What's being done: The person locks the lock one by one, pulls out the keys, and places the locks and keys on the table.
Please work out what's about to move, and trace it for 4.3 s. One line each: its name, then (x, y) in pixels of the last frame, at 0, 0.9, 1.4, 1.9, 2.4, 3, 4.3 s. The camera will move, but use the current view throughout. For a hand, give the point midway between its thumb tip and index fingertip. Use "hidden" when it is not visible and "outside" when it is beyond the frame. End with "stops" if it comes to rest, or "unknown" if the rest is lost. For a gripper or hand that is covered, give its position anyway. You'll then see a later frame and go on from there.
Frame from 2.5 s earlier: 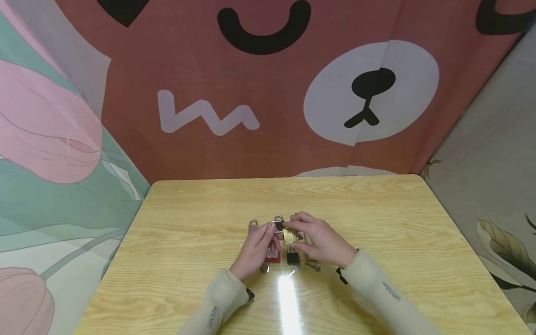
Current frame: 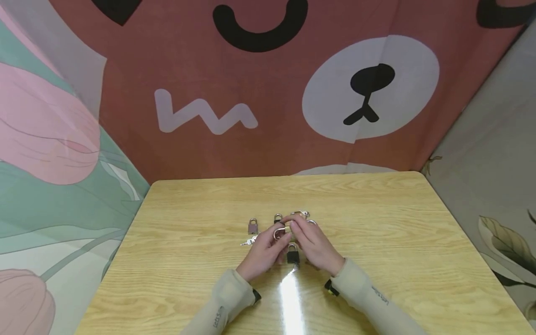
medium brass padlock: (286, 232) (286, 229) (287, 231) (290, 233) (292, 233) (301, 245) (333, 230)
bunch of silver keys: hidden (328, 223) (353, 221) (344, 221) (344, 222) (345, 223) hidden
left hand: (293, 239) (288, 234) (288, 236) (291, 237) (293, 238) (306, 243) (335, 251)
right hand: (288, 223) (323, 212) (346, 224) (348, 219) (321, 224) (297, 247) (332, 232)

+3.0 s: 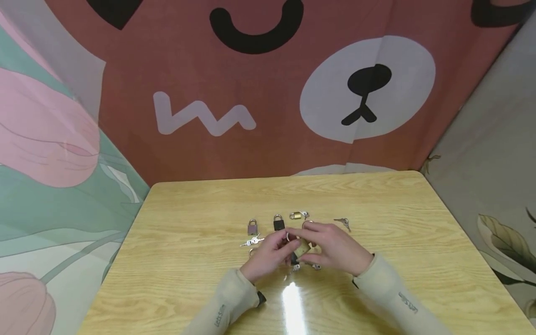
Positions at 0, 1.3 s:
medium brass padlock: (300, 246) (332, 230)
left hand: (305, 243) (335, 251)
right hand: (295, 247) (331, 233)

